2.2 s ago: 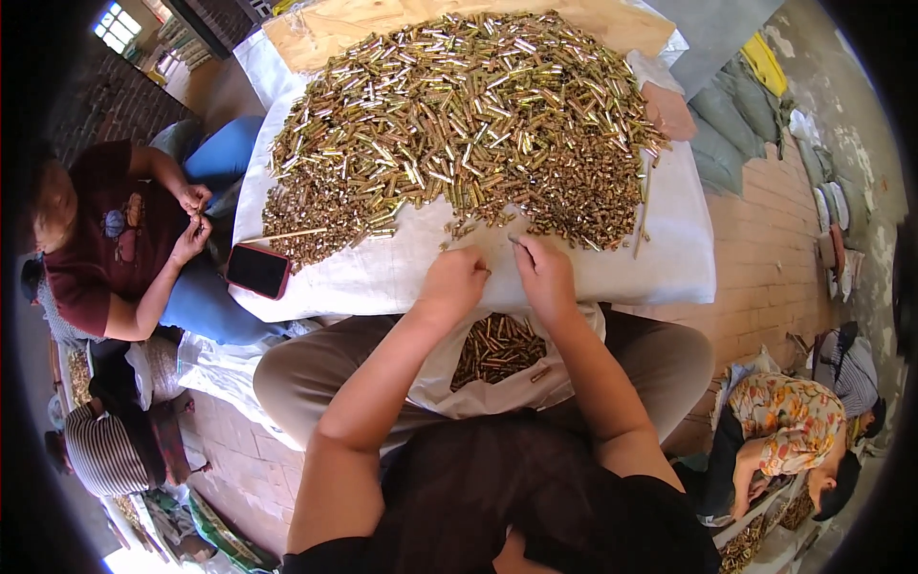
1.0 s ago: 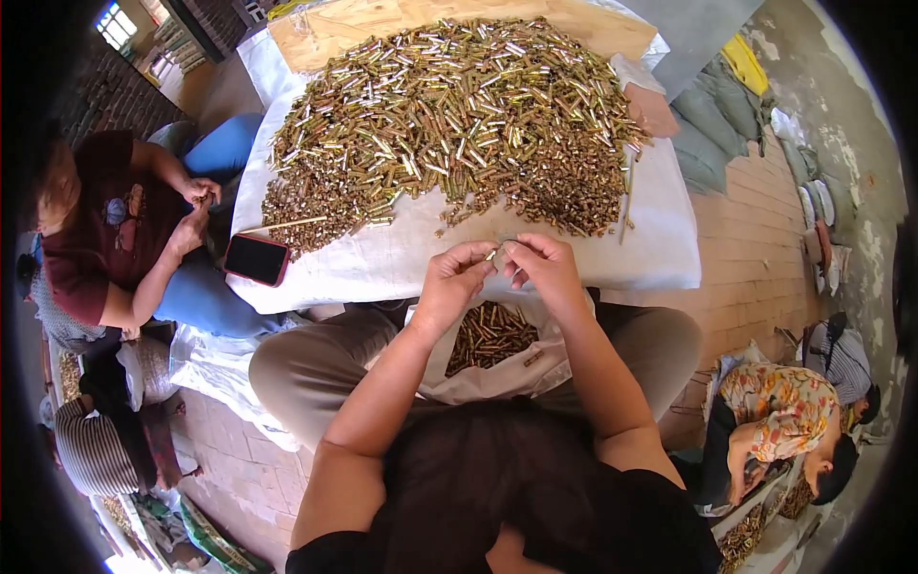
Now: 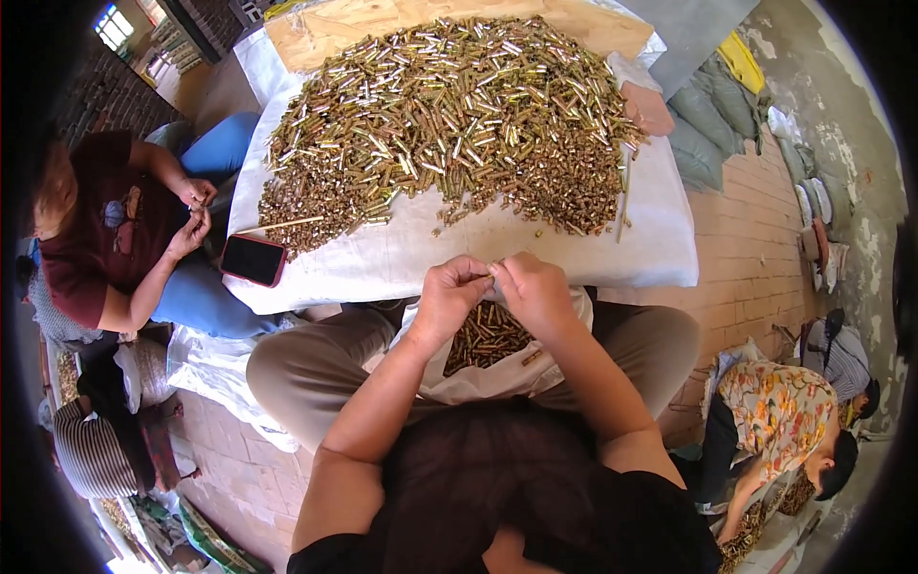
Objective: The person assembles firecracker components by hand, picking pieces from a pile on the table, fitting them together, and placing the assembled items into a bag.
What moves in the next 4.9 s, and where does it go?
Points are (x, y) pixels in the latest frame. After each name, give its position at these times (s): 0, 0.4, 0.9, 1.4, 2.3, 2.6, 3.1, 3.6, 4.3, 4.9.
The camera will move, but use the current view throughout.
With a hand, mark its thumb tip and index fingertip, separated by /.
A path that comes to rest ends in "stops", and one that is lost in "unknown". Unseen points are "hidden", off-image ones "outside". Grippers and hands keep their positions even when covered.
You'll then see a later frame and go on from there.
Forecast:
brass-colored metal tube: hidden hidden hidden (470, 221) (494, 265) (502, 272) (497, 277) hidden hidden hidden
small brass-colored plug: hidden hidden hidden (509, 225) (517, 256) (507, 267) hidden hidden hidden hidden
left hand: (490, 278)/(493, 274) (480, 269)/(475, 268) (461, 207)/(460, 196) (466, 232)/(466, 223) (495, 273)/(495, 269) (497, 283)/(501, 278) (492, 286)/(496, 282) (485, 295)/(486, 293) (456, 206)/(453, 208) (499, 271)/(495, 264)
right hand: (494, 272)/(507, 277) (493, 230)/(506, 229) (488, 233)/(499, 221) (505, 229)/(517, 228) (520, 247)/(516, 257) (508, 254)/(510, 265) (501, 267)/(519, 272) (493, 258)/(508, 264) (504, 229)/(509, 228) (517, 243)/(516, 260)

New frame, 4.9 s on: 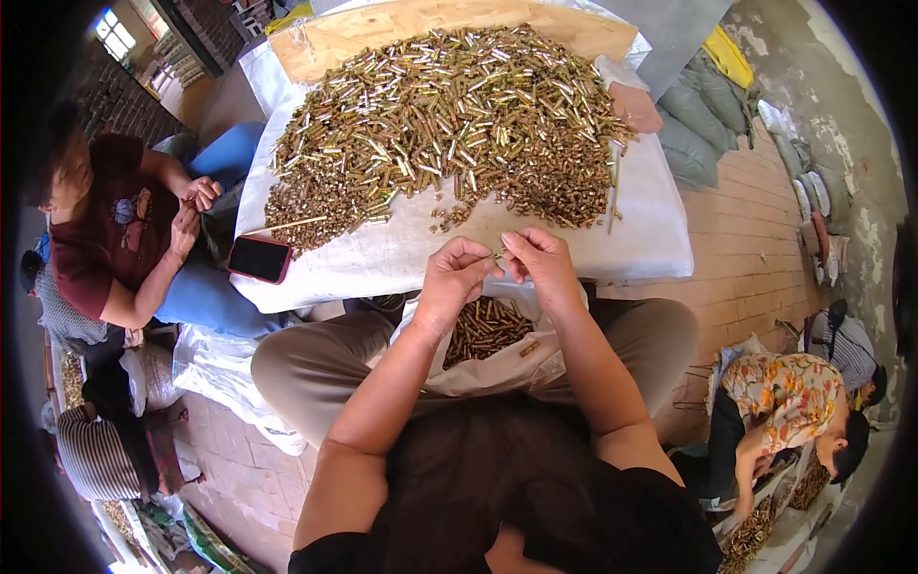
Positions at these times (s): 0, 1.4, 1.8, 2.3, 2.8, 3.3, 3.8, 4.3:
brass-colored metal tube: hidden hidden hidden hidden (451, 250) (491, 265) (495, 271) (490, 272)
left hand: (491, 262)/(488, 255) (478, 265)/(473, 269) (457, 186)/(447, 187) (445, 215)/(442, 212) (449, 253)/(445, 247) (486, 272)/(486, 269) stops
right hand: (507, 234)/(508, 251) (487, 226)/(486, 222) (467, 221)/(473, 213) (477, 218)/(487, 211) (481, 216)/(485, 211) (505, 249)/(501, 258) (506, 255)/(510, 270) (499, 260)/(506, 275)

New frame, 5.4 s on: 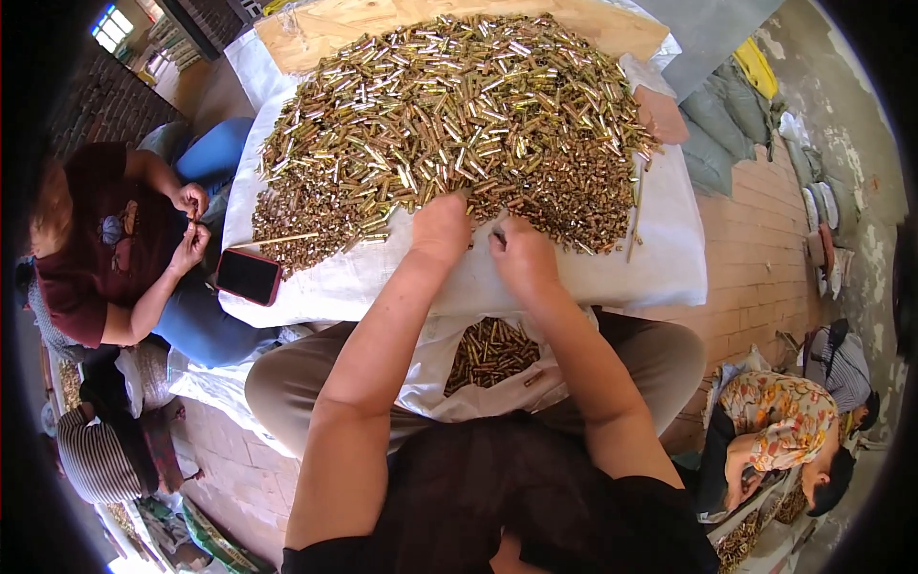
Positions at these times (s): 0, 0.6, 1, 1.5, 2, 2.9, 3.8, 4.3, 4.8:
brass-colored metal tube: hidden (484, 274) (504, 288) (504, 287) (500, 289) hidden hidden hidden hidden
brass-colored metal tube: hidden hidden hidden hidden hidden hidden (502, 289) (491, 274) (501, 288)
left hand: (463, 215)/(462, 207) (485, 288)/(482, 281) (496, 295)/(493, 289) (500, 295)/(497, 295) (497, 293)/(496, 295) (464, 207)/(463, 202) (497, 300)/(495, 296) (491, 284)/(489, 278) (498, 300)/(498, 296)
right hand: (496, 236)/(507, 233) (512, 268)/(504, 268) (517, 277)/(509, 285) (516, 275)/(508, 287) (505, 283)/(513, 291) (505, 232)/(515, 224) (513, 271)/(512, 285) (516, 269)/(513, 280) (508, 264)/(514, 282)

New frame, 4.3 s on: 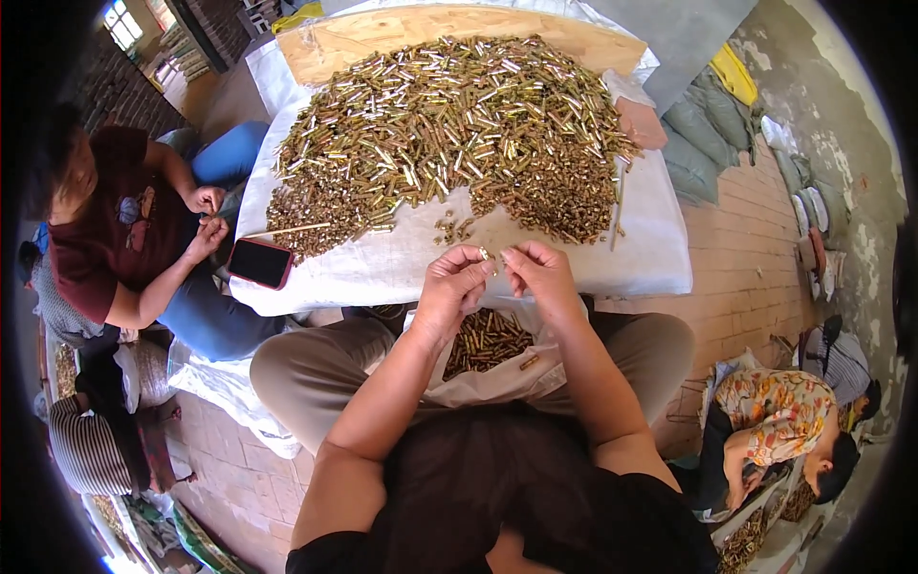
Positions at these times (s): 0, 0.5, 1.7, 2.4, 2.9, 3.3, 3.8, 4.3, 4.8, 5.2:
brass-colored metal tube: (485, 255) (494, 269) (498, 271) (499, 278) hidden hidden hidden hidden hidden hidden
left hand: (485, 265)/(483, 259) (492, 281)/(492, 277) (492, 280)/(496, 279) (494, 286)/(497, 285) (487, 282)/(491, 283) (487, 234)/(489, 229) (460, 224)/(470, 210) (476, 222)/(473, 214) (460, 223)/(459, 216) (471, 219)/(472, 211)
right hand: (507, 251)/(505, 263) (500, 246)/(506, 264) (503, 252)/(513, 272) (503, 260)/(516, 277) (490, 265)/(510, 280) (519, 222)/(529, 220) (498, 242)/(507, 231) (503, 238)/(512, 230) (508, 235)/(512, 227) (496, 204)/(494, 209)

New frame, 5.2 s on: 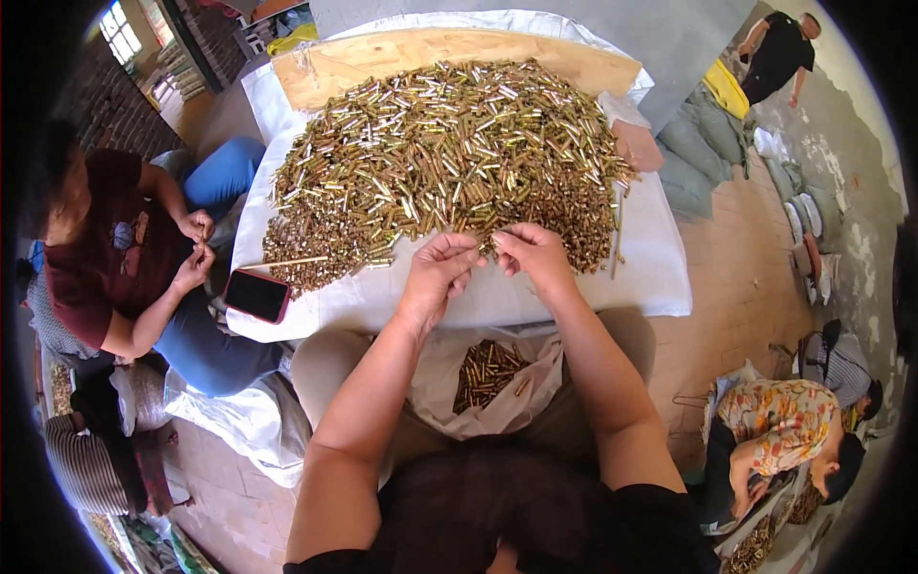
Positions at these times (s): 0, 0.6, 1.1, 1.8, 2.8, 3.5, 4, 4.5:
left hand: (473, 252)/(473, 244) (482, 257)/(482, 251) (482, 266)/(484, 261) (479, 281)/(480, 286) (454, 266)/(456, 251) (445, 245)/(448, 245) (488, 257)/(492, 254) (490, 260)/(490, 255)
right hand: (498, 236)/(496, 241) (495, 233)/(496, 250) (488, 251)/(506, 260) (484, 274)/(496, 286) (483, 273)/(493, 267) (482, 267)/(485, 264) (508, 243)/(509, 242) (506, 236)/(504, 251)

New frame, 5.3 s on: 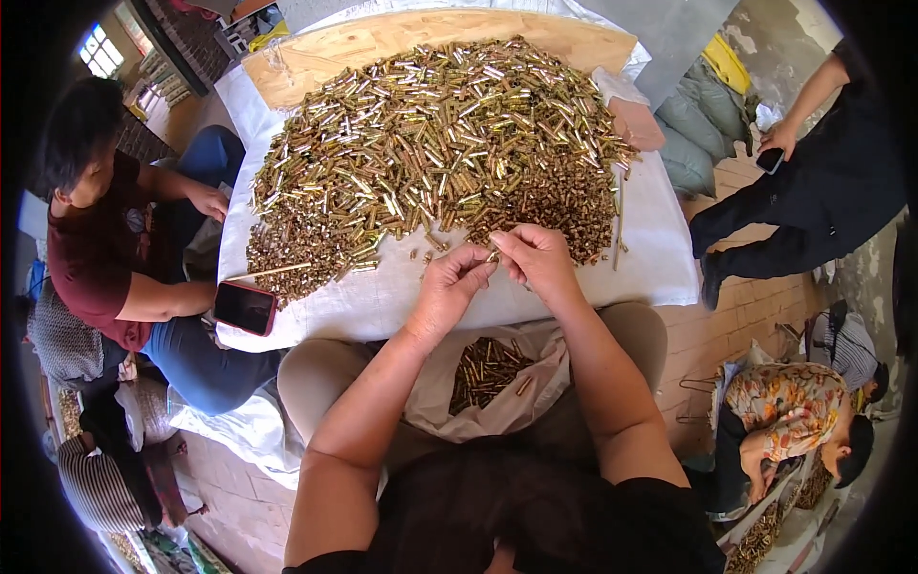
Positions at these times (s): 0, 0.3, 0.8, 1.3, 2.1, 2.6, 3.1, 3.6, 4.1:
left hand: (489, 267)/(493, 263) (491, 269)/(493, 267) (485, 279)/(489, 286) (477, 297)/(480, 298) (437, 254)/(431, 244) (471, 256)/(470, 249) (476, 259)/(476, 251) (480, 260)/(482, 254) (482, 264)/(484, 260)
right hand: (497, 235)/(501, 254) (493, 241)/(506, 261) (483, 265)/(504, 275) (482, 270)/(497, 269) (492, 259)/(503, 249) (494, 242)/(490, 240) (499, 238)/(495, 240) (496, 236)/(495, 249) (490, 244)/(500, 258)

